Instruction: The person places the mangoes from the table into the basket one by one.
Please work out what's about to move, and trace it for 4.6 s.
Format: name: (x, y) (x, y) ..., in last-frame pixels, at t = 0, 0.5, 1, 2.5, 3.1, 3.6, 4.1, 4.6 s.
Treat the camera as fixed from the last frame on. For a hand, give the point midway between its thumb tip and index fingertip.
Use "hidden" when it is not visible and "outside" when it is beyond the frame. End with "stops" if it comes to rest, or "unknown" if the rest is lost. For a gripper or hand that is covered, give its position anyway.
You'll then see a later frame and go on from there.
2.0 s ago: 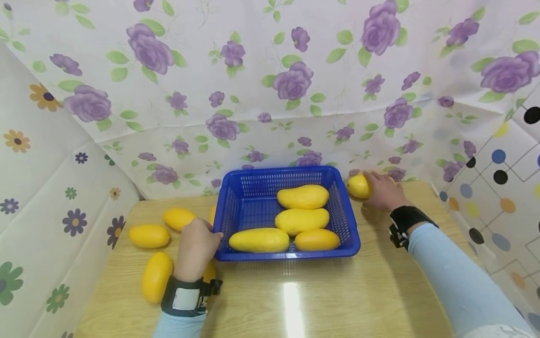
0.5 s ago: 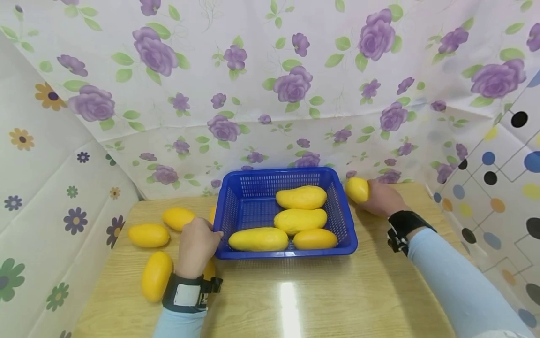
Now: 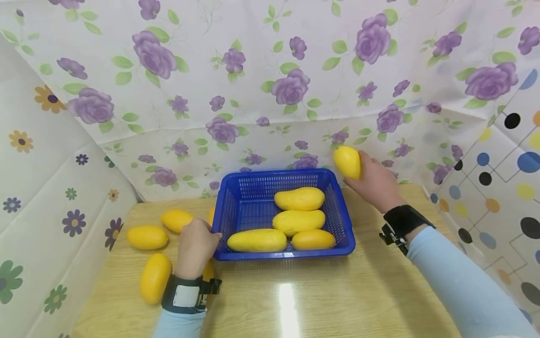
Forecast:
large yellow mango: (348, 163) (294, 172) (252, 205) (251, 216) stops
right hand: (345, 166) (293, 174) (252, 203) (253, 209) (312, 177) (332, 189) (335, 202) (336, 203)

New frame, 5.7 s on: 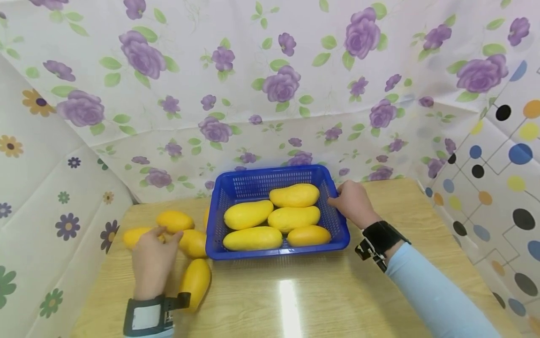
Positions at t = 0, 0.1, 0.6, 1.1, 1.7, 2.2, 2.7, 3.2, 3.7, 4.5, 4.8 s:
slender orange-yellow mango: (196, 284) (196, 284) (196, 284) (196, 284) (199, 286) (199, 287) (185, 277) (177, 238) (216, 195) (248, 176) (253, 183)
left hand: (173, 227) (163, 227) (179, 230) (191, 254) (197, 271) (199, 275) (185, 264) (178, 224) (214, 191) (246, 174) (249, 181)

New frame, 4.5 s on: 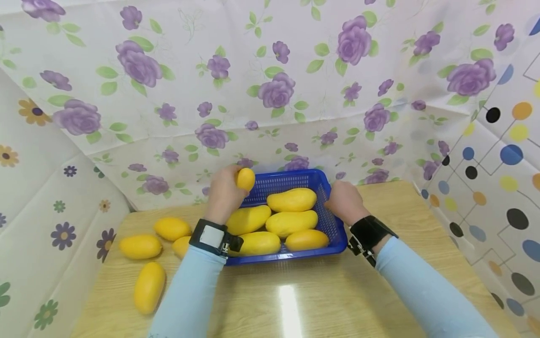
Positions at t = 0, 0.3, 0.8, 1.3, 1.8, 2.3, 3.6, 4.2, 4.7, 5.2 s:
slender orange-yellow mango: (245, 181) (250, 188) (250, 193) (251, 197) (243, 198) stops
oval orange-yellow mango: (149, 287) (149, 287) (149, 287) (149, 287) (149, 287) hidden (153, 287) (144, 262) (136, 239) (183, 194)
left hand: (243, 179) (246, 186) (244, 191) (243, 193) (210, 189) (167, 228) (155, 273) unknown

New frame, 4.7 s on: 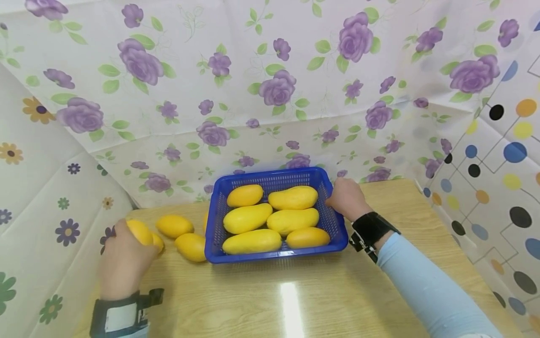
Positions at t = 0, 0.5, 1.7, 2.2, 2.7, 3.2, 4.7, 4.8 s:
oval orange-yellow mango: (138, 236) (185, 191) (271, 178) (278, 184) (276, 188) stops
left hand: (141, 233) (179, 193) (265, 177) (271, 183) (266, 188) (240, 178) (200, 246) (200, 246)

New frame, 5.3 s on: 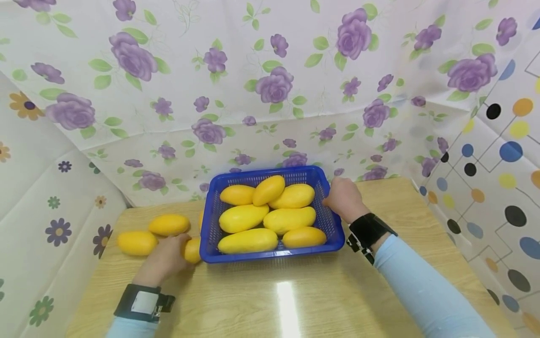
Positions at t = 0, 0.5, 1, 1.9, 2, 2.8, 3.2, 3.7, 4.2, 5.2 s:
plump orange-yellow mango: (192, 250) (183, 243) (172, 210) (257, 193) (264, 195) (272, 205) (272, 205) (269, 207) stops
left hand: (193, 250) (184, 242) (176, 209) (255, 195) (261, 198) (270, 209) (269, 209) (261, 195) (207, 176) (191, 196)

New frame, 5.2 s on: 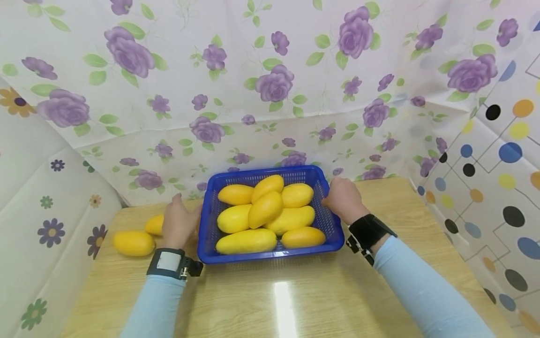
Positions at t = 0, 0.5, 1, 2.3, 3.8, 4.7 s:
small orange-yellow mango: hidden hidden hidden (201, 176) (245, 197) (240, 197)
left hand: (189, 196) (195, 202) (198, 212) (201, 172) (242, 198) (229, 186)

